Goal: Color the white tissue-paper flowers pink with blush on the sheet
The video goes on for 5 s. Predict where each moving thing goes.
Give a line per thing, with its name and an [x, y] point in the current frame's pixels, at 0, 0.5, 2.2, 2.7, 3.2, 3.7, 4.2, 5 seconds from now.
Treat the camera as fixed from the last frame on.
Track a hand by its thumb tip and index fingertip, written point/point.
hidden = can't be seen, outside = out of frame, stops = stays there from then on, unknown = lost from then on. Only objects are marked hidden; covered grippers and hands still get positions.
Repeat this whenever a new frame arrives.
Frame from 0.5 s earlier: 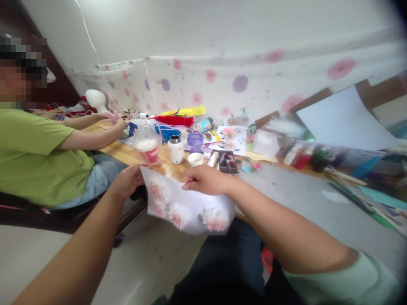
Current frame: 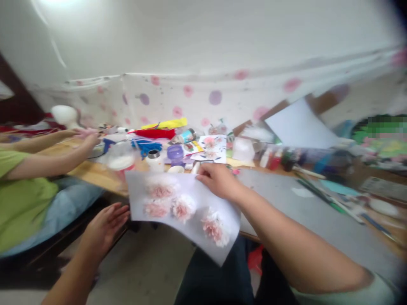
white sheet with pink tissue-paper flowers: [188, 210] [304, 198] [274, 196] [282, 184] stops
clear flower-shaped paint palette: [231, 171] [231, 171] [231, 171] [229, 171] [229, 174] [267, 167] stops
left hand: [119, 204]/[123, 205] [236, 198]/[235, 195] unknown
right hand: [201, 177]/[202, 179] [328, 202]/[330, 205] [307, 203]/[304, 198] [240, 166]/[237, 164] [237, 167]/[234, 164] [279, 158]/[280, 159] [286, 164]/[284, 165] [280, 167]/[277, 165]

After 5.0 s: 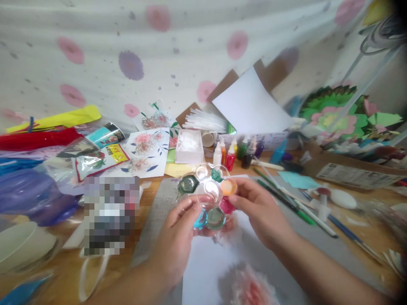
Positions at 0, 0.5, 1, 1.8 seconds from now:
clear flower-shaped paint palette: [207, 197] [211, 203] [207, 181] [155, 157]
left hand: [202, 201]/[208, 200] [203, 202]/[208, 203] [198, 215]/[198, 238] [214, 254]/[199, 266]
right hand: [228, 195]/[225, 184] [235, 183]/[233, 193] [219, 169]/[219, 173] [167, 152]/[169, 155]

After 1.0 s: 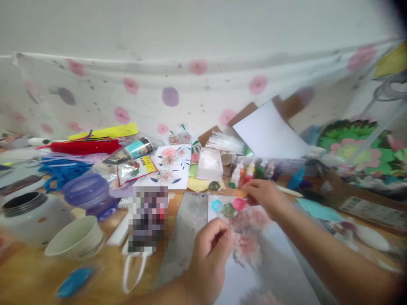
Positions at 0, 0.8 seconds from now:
clear flower-shaped paint palette: [226, 198] [179, 171]
left hand: [228, 229]/[227, 250] [242, 267]/[229, 276]
right hand: [239, 189]/[239, 193] [191, 167]/[192, 170]

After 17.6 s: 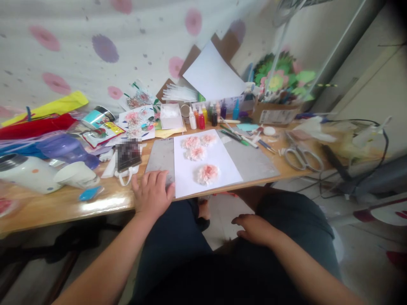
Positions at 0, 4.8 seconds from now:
right hand: [240, 234]/[232, 224] [219, 193]/[217, 185]

